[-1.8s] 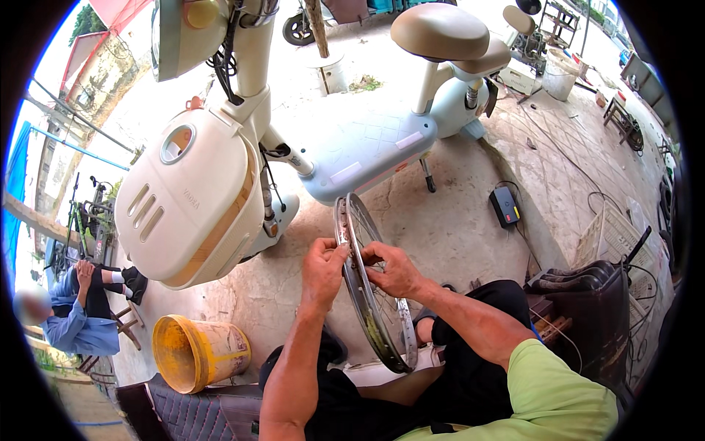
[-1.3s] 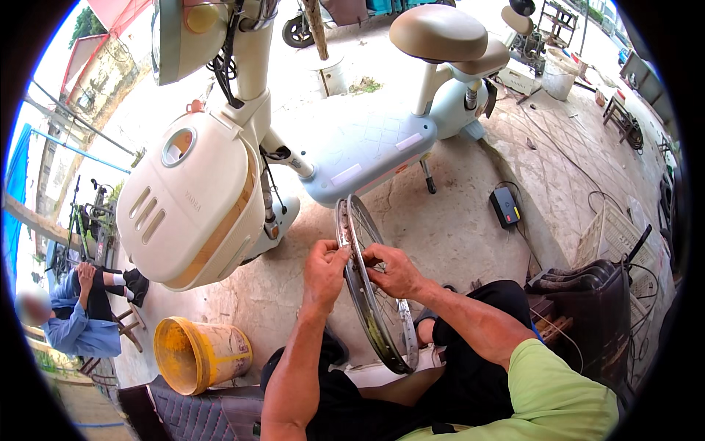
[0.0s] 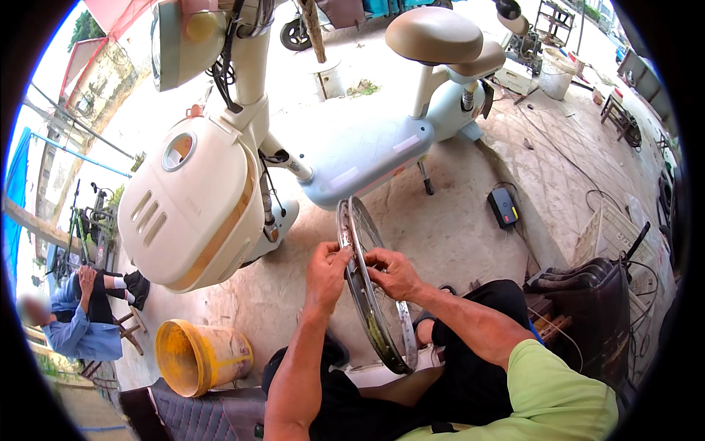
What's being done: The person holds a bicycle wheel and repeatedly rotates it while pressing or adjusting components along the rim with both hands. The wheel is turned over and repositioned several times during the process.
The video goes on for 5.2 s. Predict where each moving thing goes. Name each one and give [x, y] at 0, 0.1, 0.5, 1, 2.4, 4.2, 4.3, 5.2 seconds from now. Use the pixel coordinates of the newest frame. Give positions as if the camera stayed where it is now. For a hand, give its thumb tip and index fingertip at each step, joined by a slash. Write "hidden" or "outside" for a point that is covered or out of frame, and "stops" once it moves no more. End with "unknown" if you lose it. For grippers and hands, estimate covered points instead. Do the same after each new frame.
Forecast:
left hand: [348, 247]/[345, 246] [344, 247]/[340, 245] [358, 269]/[357, 260] [340, 251]/[348, 251] [353, 247]/[352, 243] [359, 268]/[359, 260] stops
right hand: [361, 268]/[358, 262] [363, 266]/[360, 260] [363, 264]/[361, 260] [362, 263]/[361, 261] [357, 257]/[352, 248] [357, 271]/[352, 263] stops

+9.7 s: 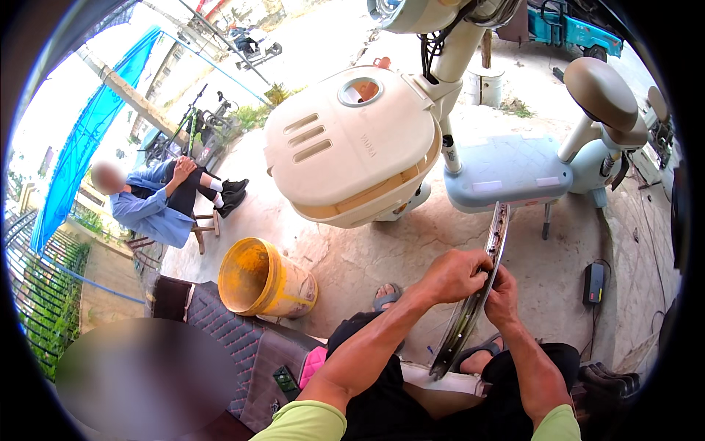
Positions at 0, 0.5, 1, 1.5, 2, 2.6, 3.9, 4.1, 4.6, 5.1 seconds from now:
silver spoked bicycle wheel: [476, 293] [477, 294] [476, 293] [476, 292] [473, 292] [465, 299] [476, 316] [480, 315] stops
left hand: [484, 274]/[484, 268] [485, 274]/[486, 267] [488, 266]/[488, 264] [481, 241]/[477, 253] [487, 253]/[479, 251] [474, 248]/[470, 245] [269, 363]/[280, 368] [262, 363]/[274, 368] [267, 382]/[266, 388] [311, 388]/[314, 383]
right hand: [476, 277]/[477, 266] [477, 276]/[478, 266] [477, 275]/[477, 266] [479, 276]/[478, 269] [478, 278]/[474, 271] [468, 276]/[465, 268] [502, 275]/[496, 273] [508, 272]/[501, 270] [508, 275]/[502, 275] [496, 283]/[490, 283]

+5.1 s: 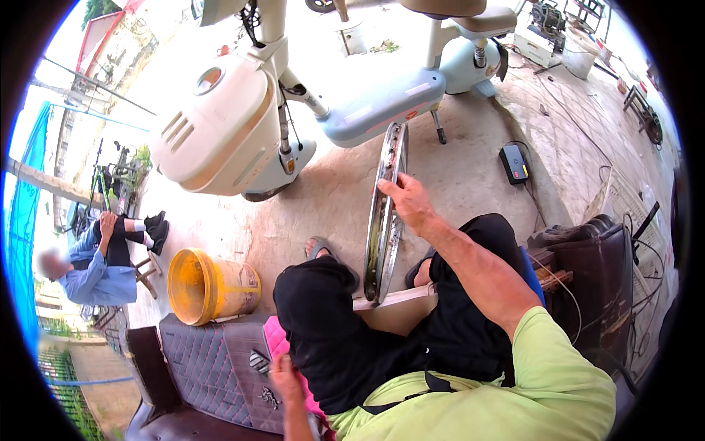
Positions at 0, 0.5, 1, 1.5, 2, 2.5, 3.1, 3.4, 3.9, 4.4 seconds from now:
silver spoked bicycle wheel: [386, 215] [389, 213] [385, 214] [382, 219] [379, 215] [364, 219] [367, 217] [367, 217] [362, 219] [358, 215]
left hand: [284, 361]/[285, 355] [310, 352]/[312, 347] [315, 352]/[319, 347] [305, 356]/[312, 357] [328, 250]/[329, 245] [360, 173]/[362, 163] [363, 173]/[364, 168] [363, 172]/[365, 166] [360, 176]/[362, 170] [355, 180]/[358, 177]
right hand: [380, 182]/[377, 186] [373, 184]/[372, 190] [373, 184]/[373, 191] [382, 182]/[379, 187] [381, 175]/[379, 180] [379, 190]/[364, 190] [383, 178]/[376, 167] [383, 175]/[374, 167] [377, 180]/[367, 173] [374, 183]/[364, 178]

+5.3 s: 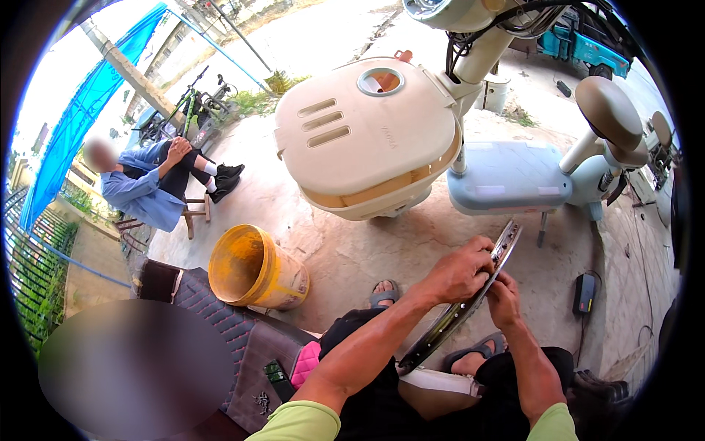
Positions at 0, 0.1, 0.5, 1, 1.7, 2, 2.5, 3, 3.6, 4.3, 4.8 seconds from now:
right hand: [490, 280]/[482, 270] [490, 280]/[482, 270] [489, 281]/[482, 271] [487, 282]/[480, 273] [484, 284]/[477, 277] [483, 286]/[475, 279] [482, 286]/[476, 275] [479, 289]/[475, 278] [477, 290]/[473, 278] stops

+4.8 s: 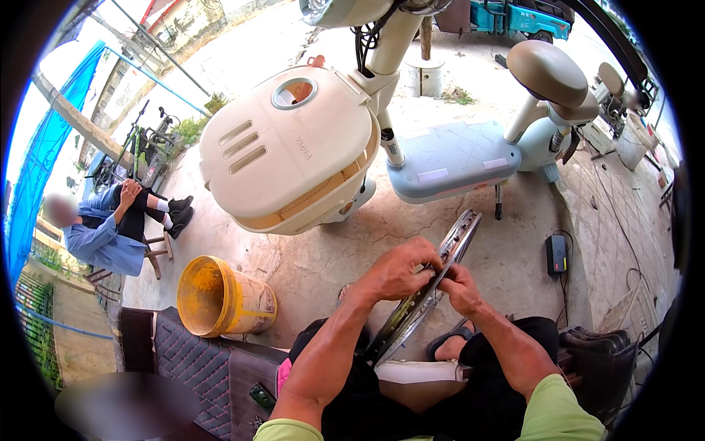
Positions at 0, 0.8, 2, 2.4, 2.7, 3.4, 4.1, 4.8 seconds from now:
right hand: [432, 282]/[424, 272] [432, 283]/[424, 275] [432, 292]/[426, 282] [430, 294]/[424, 277] [428, 293]/[424, 281] [429, 297]/[424, 282] stops

